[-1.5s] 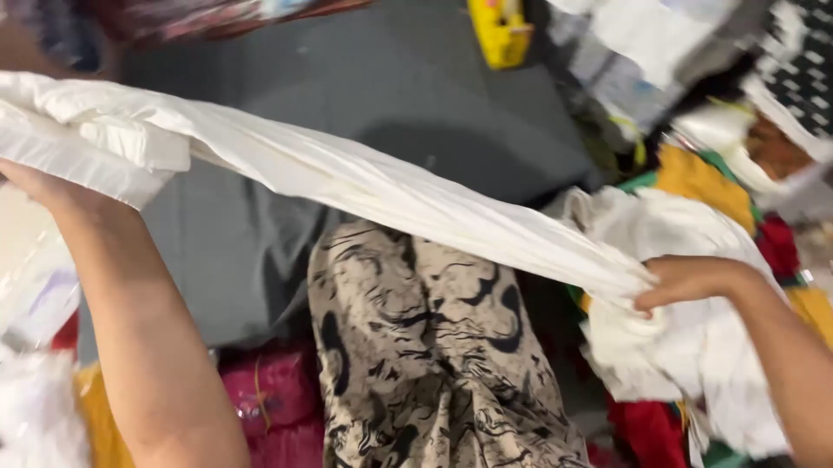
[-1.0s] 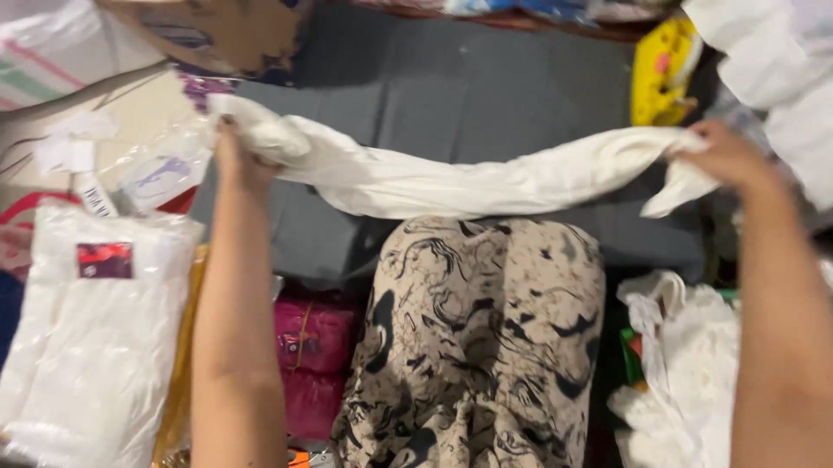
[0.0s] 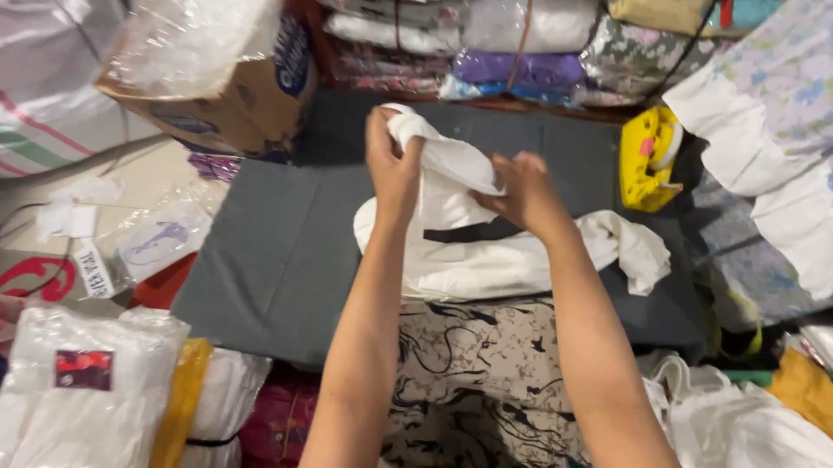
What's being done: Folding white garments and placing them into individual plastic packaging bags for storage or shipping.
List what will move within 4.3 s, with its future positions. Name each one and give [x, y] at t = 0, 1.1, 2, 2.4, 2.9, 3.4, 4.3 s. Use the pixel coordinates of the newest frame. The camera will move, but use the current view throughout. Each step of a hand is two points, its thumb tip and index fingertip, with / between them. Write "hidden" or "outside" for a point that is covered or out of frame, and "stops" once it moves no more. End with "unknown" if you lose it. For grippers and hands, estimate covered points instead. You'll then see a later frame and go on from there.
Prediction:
white trousers: [456, 260] [486, 229] [513, 278] [501, 323] [492, 336] stops
left hand: [422, 135]/[409, 123] [399, 149]/[391, 127] [367, 206]/[365, 211] [401, 417]/[390, 408] [407, 395]/[395, 365] [368, 353]/[324, 317] [353, 395]/[365, 358]
right hand: [472, 196]/[492, 164] [591, 191]/[584, 165] [663, 219]/[679, 198] [604, 430]/[623, 415] [557, 420]/[562, 400] [634, 372]/[633, 360] [624, 416]/[628, 397]

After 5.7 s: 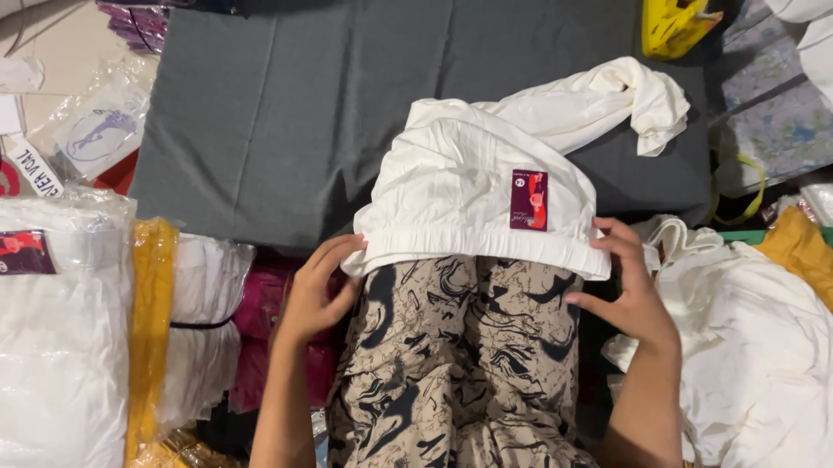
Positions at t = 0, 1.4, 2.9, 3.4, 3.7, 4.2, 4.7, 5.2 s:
white trousers: [475, 169] [474, 72] [494, 127] [514, 41] outside [416, 103] [418, 125] [423, 125]
left hand: [359, 278]/[365, 247] outside [444, 111]/[424, 103] outside unknown
right hand: [565, 294]/[591, 242] outside [517, 39]/[515, 19] [408, 110]/[395, 73] [533, 55]/[522, 57] [709, 81]/[701, 73] [577, 129]/[581, 105] [643, 81]/[647, 68]

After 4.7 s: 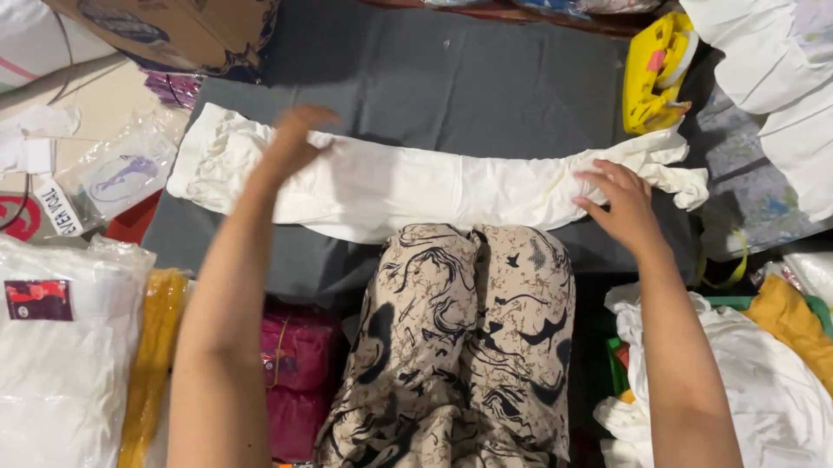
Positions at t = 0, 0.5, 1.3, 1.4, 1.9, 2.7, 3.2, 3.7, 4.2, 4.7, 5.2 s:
white trousers: [423, 189] [428, 193] [346, 225] [347, 213] [361, 204] [351, 219] [345, 225] [353, 226] [356, 209] [364, 189] [375, 206]
left hand: [332, 144]/[337, 118] [391, 218]/[395, 172] [304, 269]/[293, 246] [340, 285]/[342, 241] [298, 255]/[315, 239] [320, 293]/[317, 274] [223, 177]/[204, 137] [213, 172]/[233, 129] [200, 135]/[207, 131] [167, 95]/[147, 73] [214, 149]/[179, 151]
right hand: [575, 200]/[578, 177] [634, 167]/[638, 157] [595, 336]/[571, 303] [602, 242]/[596, 217] [572, 227]/[567, 210] [697, 225]/[688, 203] [720, 221]/[717, 187] [677, 214]/[667, 190] [624, 210]/[627, 197] [690, 142]/[690, 141] [671, 185]/[689, 183]

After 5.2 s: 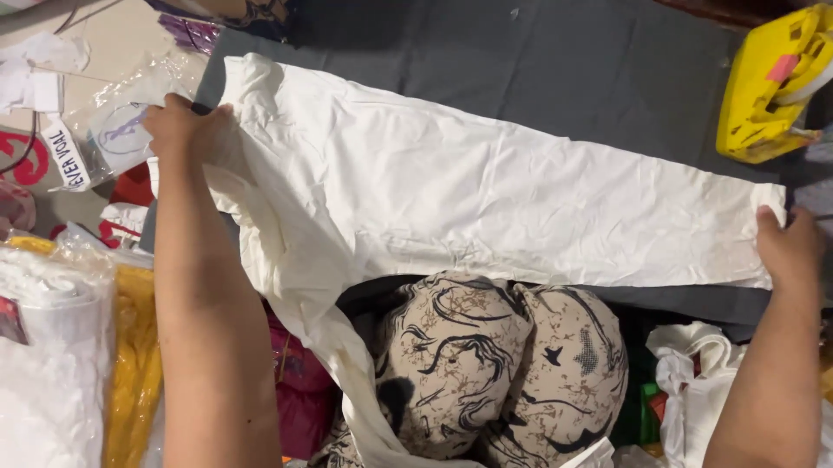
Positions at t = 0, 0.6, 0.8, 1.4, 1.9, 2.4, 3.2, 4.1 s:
white trousers: [410, 195] [403, 195] [404, 189] [433, 174] [414, 186] [384, 212] [374, 204] [385, 194]
left hand: [229, 109]/[188, 107] [162, 118]/[140, 108] [180, 115]/[141, 106] [345, 173]/[322, 132] [314, 318]/[265, 292] [254, 328]/[266, 308] [204, 186]/[148, 227] [48, 174]/[43, 188]
right hand: [769, 209]/[792, 210] [786, 205]/[808, 194] [752, 209]/[779, 201] [830, 179]/[825, 197] [816, 249]/[824, 254] [444, 463]/[435, 406] outside/[420, 452] outside/[487, 466]

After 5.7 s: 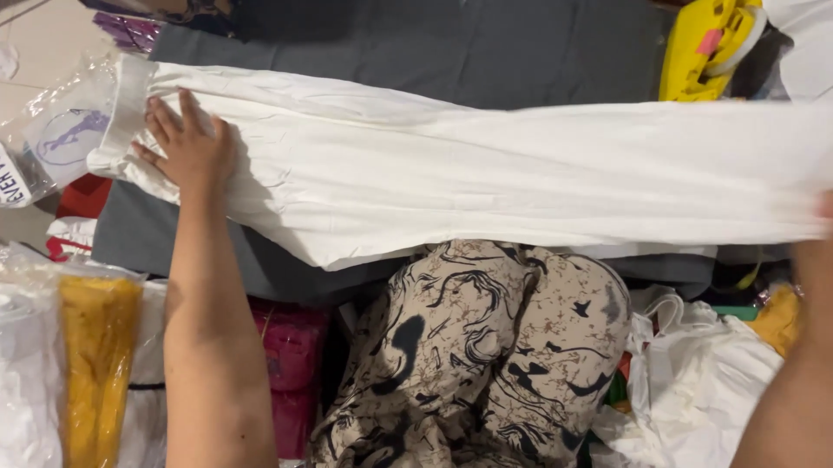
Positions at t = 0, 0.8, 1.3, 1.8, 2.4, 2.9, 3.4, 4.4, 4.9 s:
white trousers: [423, 169] [424, 167] [427, 171] [430, 178] [416, 180] [424, 185] [429, 189] [435, 182] [440, 173]
left hand: [215, 119]/[179, 89] [309, 107]/[311, 87] [287, 88]/[280, 70] [331, 263]/[325, 242] [225, 214]/[169, 214] [152, 191]/[118, 188] [272, 146]/[241, 121] [336, 168]/[328, 142] [327, 263]/[335, 239]

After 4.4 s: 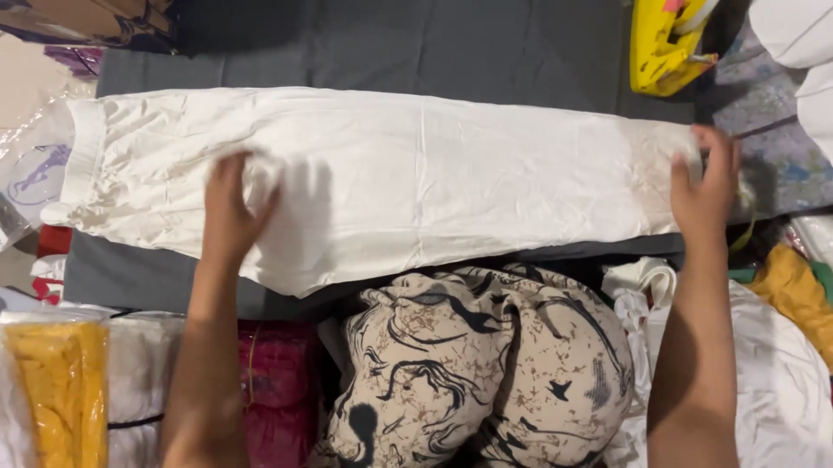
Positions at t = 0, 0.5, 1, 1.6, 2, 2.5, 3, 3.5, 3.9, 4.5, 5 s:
white trousers: [397, 179] [391, 179] [384, 182] [383, 180] [371, 198] [366, 183] [378, 166] [378, 177] [397, 157] [406, 166] [399, 181]
left hand: [278, 184]/[263, 157] [278, 289]/[282, 265] [279, 302]/[286, 283] [272, 303]/[276, 286] [252, 299]/[252, 279] [258, 295]/[261, 269] [258, 182]/[260, 173] [160, 237]/[93, 227] [140, 197]/[89, 209] [127, 197]/[68, 190] [303, 243]/[294, 210]
right hand: [670, 161]/[688, 134] [666, 211]/[661, 192] [681, 219]/[676, 197] [714, 218]/[734, 194] [652, 220]/[667, 182] [504, 260]/[495, 241] [510, 217]/[514, 204] [421, 221]/[418, 193] [291, 179]/[304, 156] [308, 186]/[290, 172] [509, 194]/[501, 164]

